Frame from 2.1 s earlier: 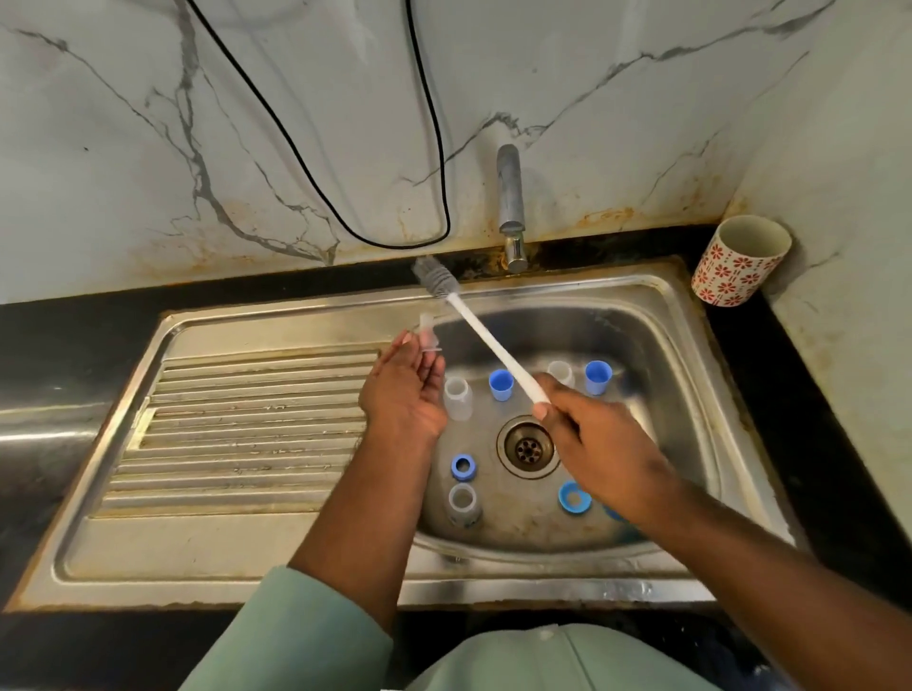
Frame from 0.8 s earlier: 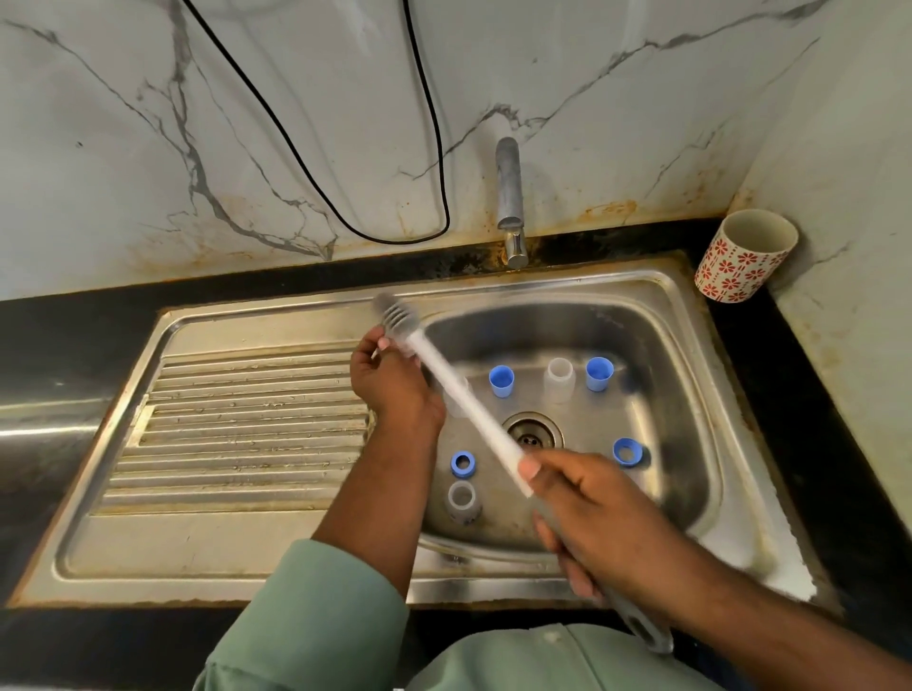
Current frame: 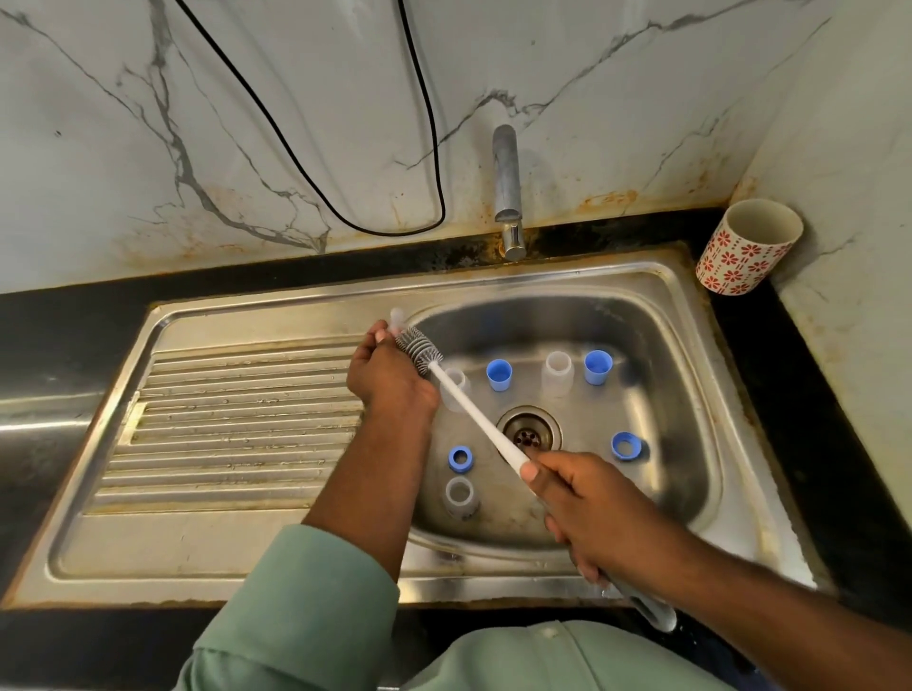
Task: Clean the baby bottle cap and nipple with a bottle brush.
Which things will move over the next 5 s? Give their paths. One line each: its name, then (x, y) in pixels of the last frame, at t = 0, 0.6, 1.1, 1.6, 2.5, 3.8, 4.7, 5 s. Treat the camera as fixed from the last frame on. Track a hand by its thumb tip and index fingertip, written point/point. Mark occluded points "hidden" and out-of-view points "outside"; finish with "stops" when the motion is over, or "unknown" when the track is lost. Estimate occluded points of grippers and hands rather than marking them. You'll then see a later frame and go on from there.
white and grey bottle brush: (516, 460) (506, 411) (545, 418) (552, 418) (567, 410) (591, 433) (493, 427) (484, 439)
clear silicone bottle nipple: (398, 323) (429, 330) (465, 406) (448, 426) hidden hidden hidden hidden
clear silicone bottle nipple: hidden hidden hidden hidden hidden (466, 386) (356, 350) (348, 338)
left hand: (394, 335)/(393, 321) (426, 340)/(429, 321) (475, 400)/(469, 390) (444, 427)/(445, 418) (438, 439)/(429, 436) (486, 412)/(462, 379) (359, 318)/(375, 344) (344, 309)/(357, 326)
right hand: (520, 456)/(504, 476) (512, 411)/(506, 434) (548, 419)/(541, 432) (554, 420)/(545, 422) (569, 415)/(561, 421) (605, 447)/(586, 434) (515, 482)/(500, 413) (493, 454)/(504, 446)

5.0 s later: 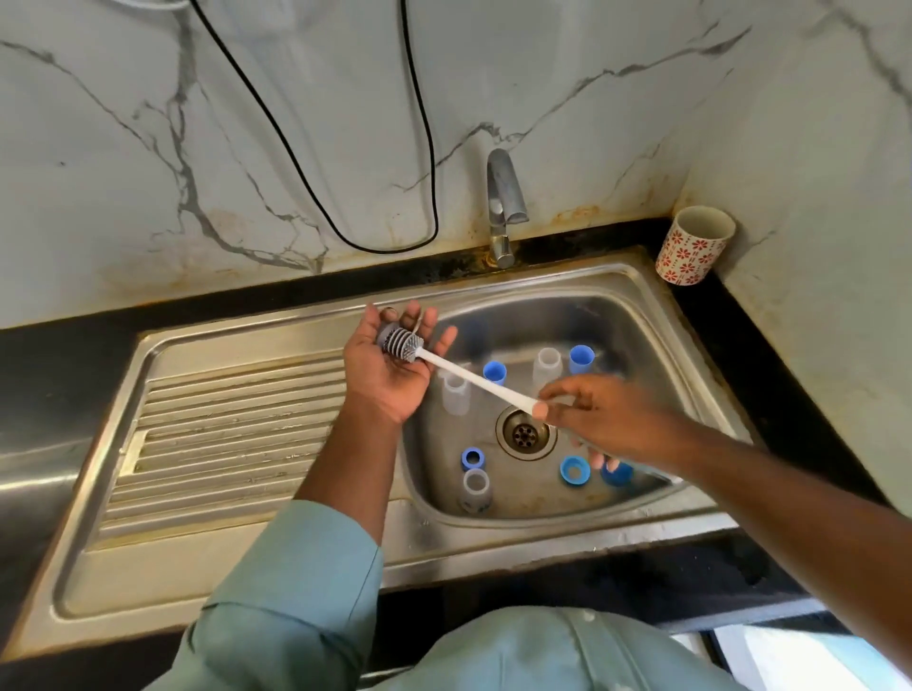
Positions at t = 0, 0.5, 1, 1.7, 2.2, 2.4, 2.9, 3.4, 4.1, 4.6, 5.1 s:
white and grey bottle brush: (522, 402) (556, 372) (553, 343) (556, 350) (552, 396) (566, 360) (548, 378) (555, 368) (533, 366) (509, 345) (506, 363)
clear silicone bottle nipple: (385, 331) (394, 306) (388, 304) (391, 297) (401, 287) (399, 301) (400, 287) (391, 295) (392, 261) (409, 276) (377, 274)
left hand: (376, 306)/(395, 318) (375, 273)/(402, 291) (367, 268)/(399, 293) (366, 259)/(403, 287) (392, 257)/(411, 273) (391, 284)/(421, 269) (394, 275)/(428, 259) (400, 292)/(421, 260) (404, 251)/(427, 234) (413, 264)/(439, 258) (387, 265)/(411, 257)
right hand: (535, 410)/(537, 407) (580, 387)/(580, 384) (584, 350)/(603, 369) (575, 361)/(596, 383) (572, 394)/(572, 442) (579, 380)/(591, 376) (578, 381)/(570, 412) (574, 382)/(573, 359) (543, 382)/(566, 413) (512, 353)/(529, 395) (515, 369)/(535, 407)

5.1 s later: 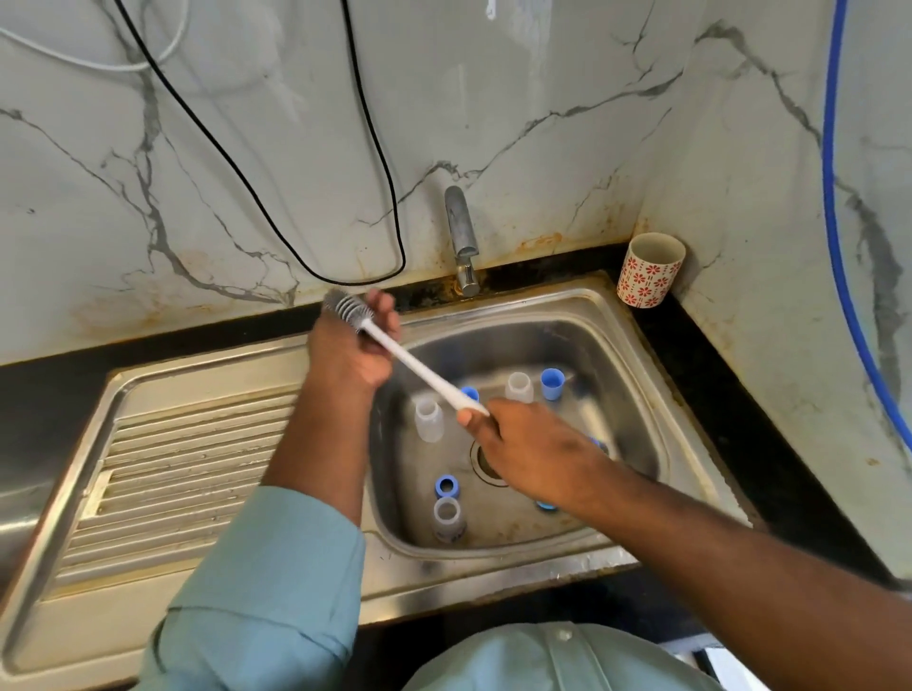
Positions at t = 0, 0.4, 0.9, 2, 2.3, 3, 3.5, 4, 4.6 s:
white and grey bottle brush: (453, 395) (447, 395) (454, 362) (470, 416) (462, 412) (454, 414) (444, 432) (494, 409) (480, 423)
clear silicone bottle nipple: (333, 309) (327, 318) (375, 311) (356, 327) (353, 327) (342, 339) (319, 338) (340, 351) (327, 349)
left hand: (345, 300)/(366, 292) (337, 310)/(362, 292) (373, 298)/(403, 290) (360, 325)/(354, 310) (365, 329)/(356, 312) (349, 331)/(343, 322) (325, 337)/(325, 329) (338, 331)/(340, 341) (322, 350)/(318, 334)
right hand: (460, 401)/(483, 437) (458, 404)/(481, 440) (460, 366)/(470, 402) (476, 428)/(498, 465) (463, 420)/(485, 456) (461, 421)/(484, 459) (453, 441)/(477, 478) (512, 411)/(539, 417) (492, 424)/(508, 468)

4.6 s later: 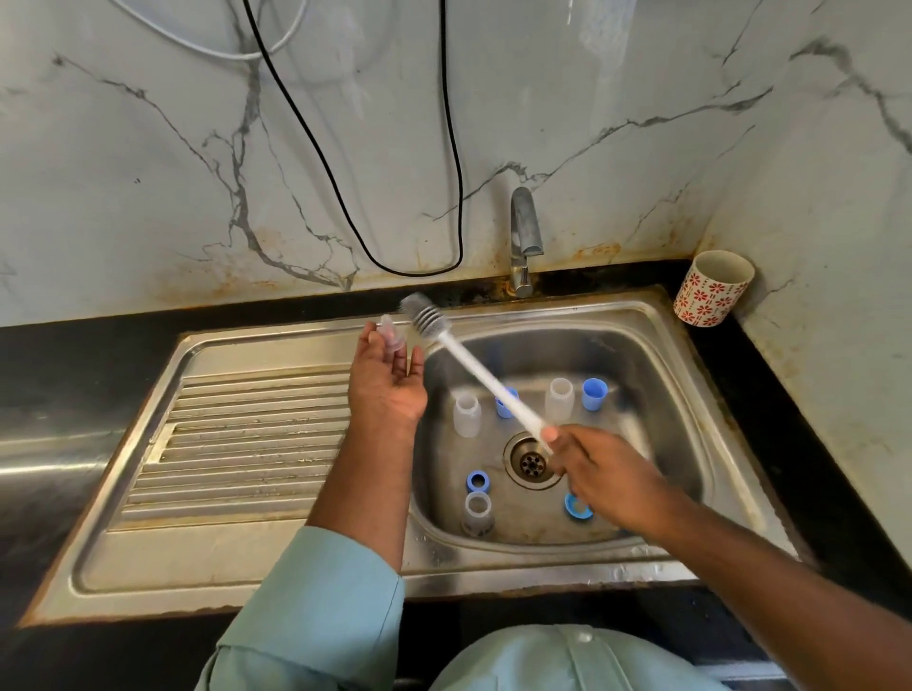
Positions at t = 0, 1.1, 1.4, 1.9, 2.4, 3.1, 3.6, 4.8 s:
white and grey bottle brush: (530, 419) (510, 406) (518, 416) (518, 427) (501, 416) (521, 397) (592, 449) (655, 417)
clear silicone bottle nipple: (388, 332) (404, 338) (422, 349) (428, 348) (449, 345) (452, 357) (446, 364) hidden
left hand: (383, 332)/(381, 317) (403, 340)/(358, 315) (408, 339)/(380, 289) (407, 331)/(390, 289) (426, 330)/(427, 295) (441, 357)/(408, 342) (437, 370)/(426, 355) (576, 461)/(564, 449)
right hand: (543, 421)/(553, 466) (521, 418)/(526, 435) (530, 423)/(536, 449) (526, 436)/(532, 464) (514, 425)/(525, 454) (528, 406)/(538, 425) (607, 461)/(615, 480) (668, 427)/(675, 448)

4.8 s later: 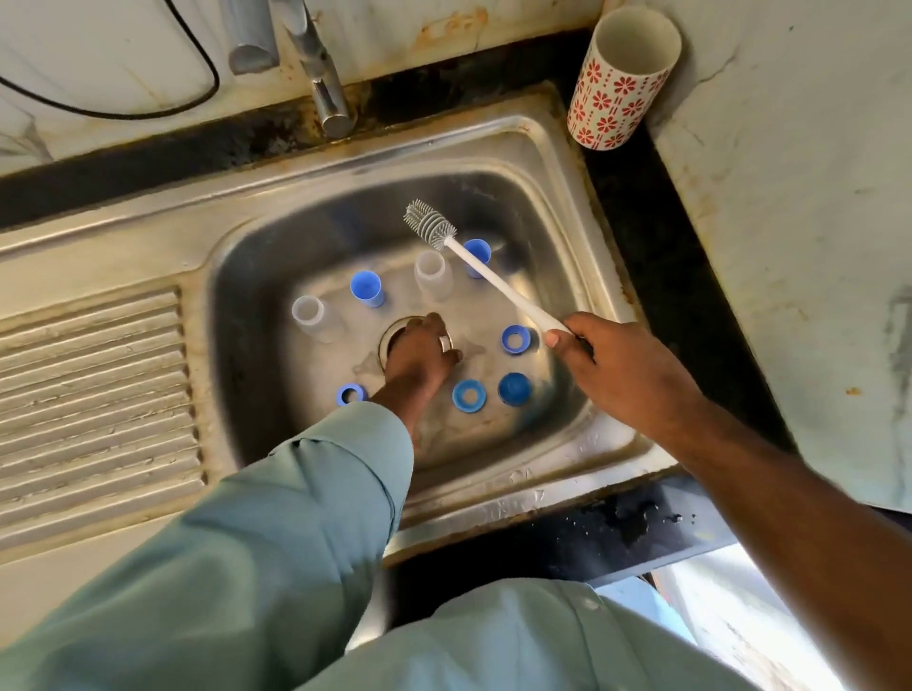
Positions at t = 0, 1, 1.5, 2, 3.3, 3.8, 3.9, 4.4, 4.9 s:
white and grey bottle brush: (534, 315) (484, 390) (404, 444) (353, 412) (380, 355) (378, 357) (393, 344) (385, 365) (406, 317)
clear silicone bottle nipple: hidden (292, 315) (180, 287) (69, 267) (132, 235) (195, 248) (194, 261) (207, 247) (213, 251)
left hand: (459, 353)/(445, 341) (289, 296)/(304, 301) (181, 256)/(185, 273) outside/(48, 245) (83, 190)/(109, 224) (133, 207)/(174, 233) (142, 228)/(181, 248) (156, 201)/(189, 235) (161, 214)/(201, 237)
right hand: (550, 330)/(560, 350) (504, 411)/(494, 350) (421, 432)/(407, 492) (385, 408)/(382, 464) (408, 344)/(404, 405) (390, 364)/(414, 386) (386, 377)/(431, 376) (399, 348)/(412, 418) (417, 334)/(461, 341)

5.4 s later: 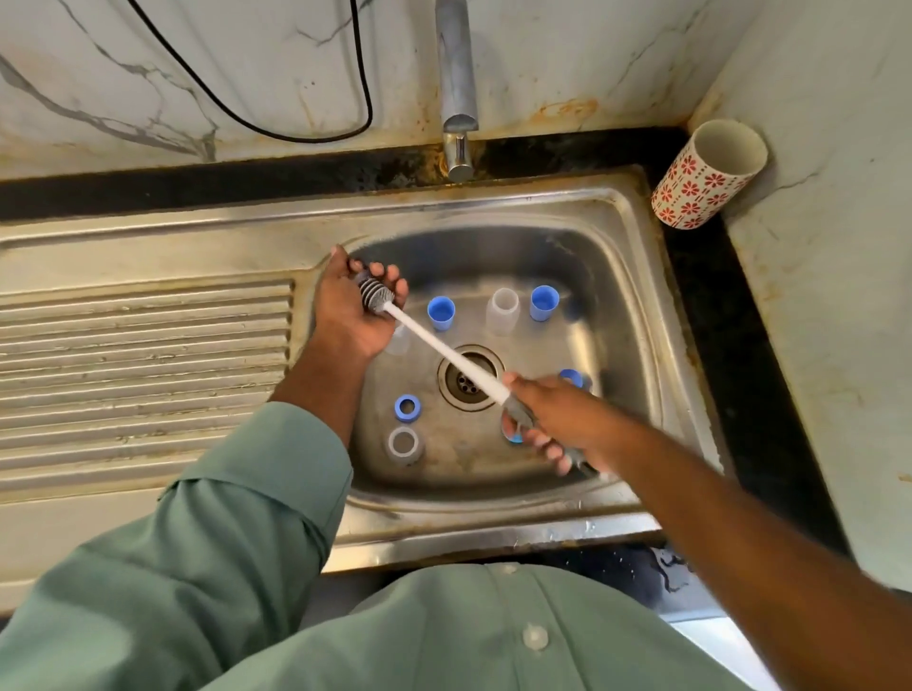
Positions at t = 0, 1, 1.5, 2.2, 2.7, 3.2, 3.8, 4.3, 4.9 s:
white and grey bottle brush: (487, 383) (487, 363) (474, 361) (459, 297) (470, 378) (450, 354) (472, 329) (477, 395) (468, 376)
clear silicone bottle nipple: (359, 278) (340, 253) (317, 232) (399, 247) (339, 267) (345, 261) (366, 256) (348, 267) (357, 268)
left hand: (336, 250)/(358, 268) (339, 257)/(373, 225) (321, 231)/(356, 209) (388, 231)/(434, 240) (339, 250)/(352, 236) (346, 255)/(337, 240) (375, 246)/(365, 235) (334, 245)/(376, 257) (327, 224)/(370, 268)
right hand: (511, 367)/(509, 422) (504, 386)/(497, 352) (486, 376)/(480, 350) (469, 318)/(462, 317) (479, 396)/(481, 396) (456, 367)/(468, 402) (476, 336)/(482, 375) (493, 413)/(466, 365) (481, 385)/(451, 343)

